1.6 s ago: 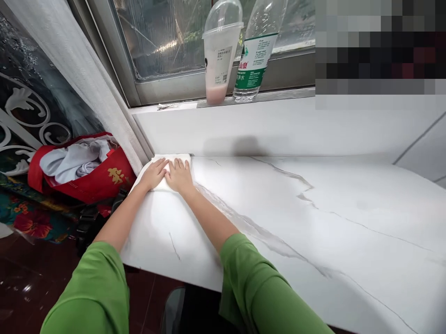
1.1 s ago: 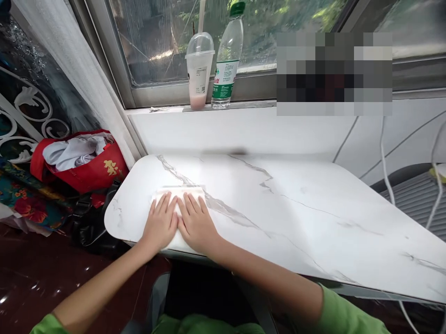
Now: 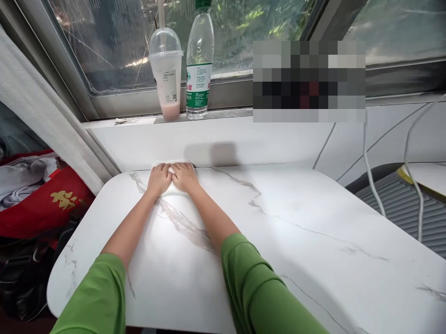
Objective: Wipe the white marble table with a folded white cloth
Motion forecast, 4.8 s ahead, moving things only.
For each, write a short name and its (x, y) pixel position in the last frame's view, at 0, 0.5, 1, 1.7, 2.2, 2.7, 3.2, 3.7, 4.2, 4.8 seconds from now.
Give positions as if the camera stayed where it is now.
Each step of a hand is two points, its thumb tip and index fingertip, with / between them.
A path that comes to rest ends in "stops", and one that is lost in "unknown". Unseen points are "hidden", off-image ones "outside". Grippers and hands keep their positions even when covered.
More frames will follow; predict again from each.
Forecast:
folded white cloth: (172, 178) (194, 208) (239, 271) (224, 180) (240, 202) (340, 307) (277, 200) (262, 178) (329, 262) (379, 245)
left hand: (168, 172)/(171, 165) (190, 204)/(188, 189) (239, 267)/(234, 234) (220, 172)/(216, 162) (238, 199)/(231, 182) (373, 317)/(335, 262) (284, 199)/(271, 181) (263, 172)/(257, 161) (356, 267)/(322, 227) (396, 251)/(359, 214)
right hand: (174, 173)/(170, 167) (196, 206)/(190, 189) (246, 267)/(234, 234) (226, 173)/(218, 163) (243, 199)/(233, 184) (361, 312)/(357, 276) (282, 197)/(268, 181) (265, 172)/(256, 162) (349, 261)/(326, 226) (382, 240)/(353, 209)

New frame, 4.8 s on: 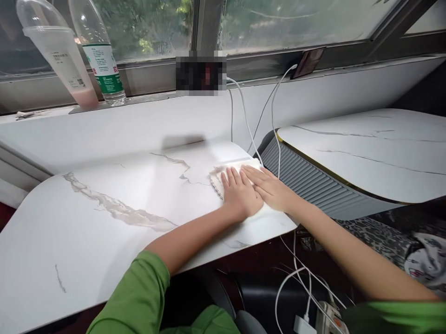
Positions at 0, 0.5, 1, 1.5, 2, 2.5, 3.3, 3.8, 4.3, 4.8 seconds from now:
folded white cloth: (249, 188) (221, 153) (216, 155) (223, 221) (196, 193) (182, 160) (173, 237) (150, 222) (135, 170) (134, 183)
left hand: (254, 189)/(240, 171) (224, 149)/(218, 140) (219, 152)/(215, 143) (227, 224)/(222, 200) (195, 190)/(193, 175) (179, 154)/(180, 147) (172, 236)/(173, 211) (145, 216)/(150, 201) (128, 163)/(135, 160) (129, 175)/(134, 169)
right hand: (252, 185)/(238, 169) (224, 148)/(218, 139) (221, 151)/(215, 143) (227, 219)/(221, 196) (199, 186)/(194, 174) (184, 152)/(179, 147) (176, 235)/(173, 210) (149, 221)/(151, 200) (133, 165)/(135, 159) (133, 182)/(133, 169)

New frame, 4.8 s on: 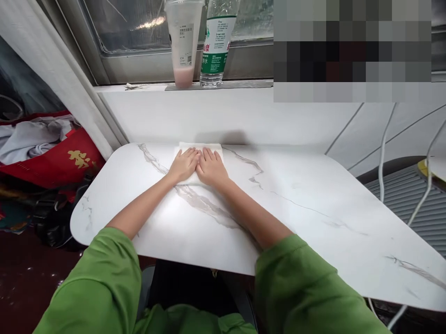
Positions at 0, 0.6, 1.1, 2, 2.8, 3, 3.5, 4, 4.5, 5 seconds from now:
folded white cloth: (197, 164) (158, 220) (158, 162) (149, 175) (103, 212) (117, 183) (139, 152) (139, 156) (163, 220) (179, 180)
left hand: (197, 155)/(200, 150) (151, 214)/(162, 196) (153, 155)/(161, 149) (145, 169)/(153, 161) (99, 207)/(109, 191) (115, 177)/(122, 167) (137, 147)/(142, 140) (138, 152)/(142, 145) (161, 215)/(166, 195) (176, 174)/(177, 163)
right hand: (198, 162)/(199, 151) (153, 224)/(158, 198) (154, 160)/(159, 149) (146, 174)/(152, 160) (94, 211)/(102, 192) (113, 182)/(117, 167) (136, 148)/(138, 139) (138, 155)/(139, 145) (164, 222)/(161, 198) (179, 177)/(175, 162)

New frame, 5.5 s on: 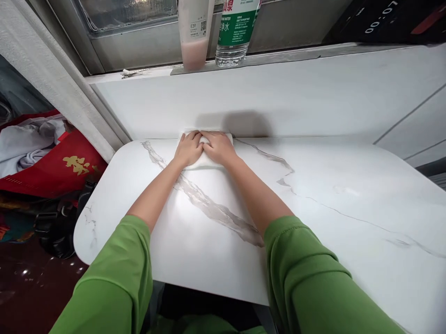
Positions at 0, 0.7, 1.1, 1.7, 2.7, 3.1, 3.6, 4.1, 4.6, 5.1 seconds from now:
folded white cloth: (204, 149) (242, 215) (291, 246) (266, 153) (358, 258) (424, 259) (360, 163) (344, 151) (333, 209) (305, 216)
left hand: (200, 142)/(204, 135) (242, 207)/(237, 185) (300, 244)/(288, 210) (266, 141)/(266, 133) (378, 259)/(351, 218) outside/(419, 214) (372, 156)/(350, 139) (355, 142)/(342, 129) (348, 206)/(336, 181) (322, 216)/(311, 187)
right hand: (204, 144)/(197, 134) (244, 211)/(237, 185) (298, 244)/(285, 209) (270, 144)/(261, 133) (376, 261)/(355, 220) outside/(407, 212) (371, 154)/(346, 139) (360, 142)/(339, 130) (352, 207)/(340, 182) (326, 210)/(306, 186)

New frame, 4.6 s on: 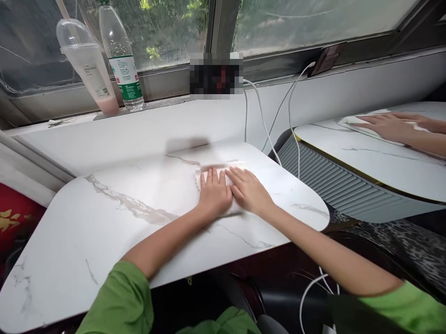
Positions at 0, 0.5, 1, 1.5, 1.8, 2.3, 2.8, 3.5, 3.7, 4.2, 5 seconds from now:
folded white cloth: (226, 189) (213, 199) (198, 159) (199, 170) (202, 221) (181, 208) (170, 166) (176, 228) (169, 255) (144, 188) (142, 187)
left hand: (228, 185)/(222, 171) (217, 196)/(211, 179) (197, 155)/(195, 147) (198, 167)/(196, 157) (202, 217)/(198, 197) (179, 205)/(178, 189) (166, 162)/(167, 155) (173, 225)/(172, 205) (167, 254)/(167, 227) (140, 188)/(143, 176) (139, 185)/(140, 174)
right hand: (231, 185)/(225, 172) (221, 191)/(210, 179) (201, 153)/(195, 148) (202, 165)/(198, 157) (204, 215)/(196, 194) (184, 202)/(179, 187) (172, 160)/(167, 156) (178, 222)/(174, 202) (172, 250)/(167, 225) (145, 184)/(144, 174) (143, 183)/(143, 172)

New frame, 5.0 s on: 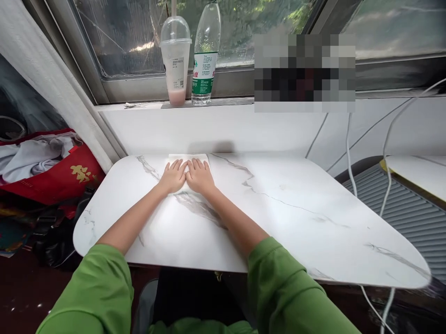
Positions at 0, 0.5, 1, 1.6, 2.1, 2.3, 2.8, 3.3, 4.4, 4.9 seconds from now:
folded white cloth: (186, 174) (156, 232) (146, 182) (147, 162) (119, 205) (102, 229) (124, 188) (141, 163) (170, 232) (178, 168)
left hand: (185, 172)/(187, 162) (151, 230)/(160, 212) (140, 178)/(148, 170) (142, 156)/(149, 152) (115, 201)/(118, 190) (97, 225)/(103, 210) (122, 184)/(125, 176) (139, 158)/(142, 153) (169, 224)/(171, 205) (176, 163)/(178, 156)
right hand: (189, 172)/(189, 161) (155, 240)/(158, 211) (141, 177)/(147, 169) (145, 156)/(148, 152) (117, 195)/(116, 193) (96, 218)/(98, 214) (124, 181)/(123, 176) (142, 159)/(140, 154) (174, 230)/(164, 208) (181, 165)/(175, 157)

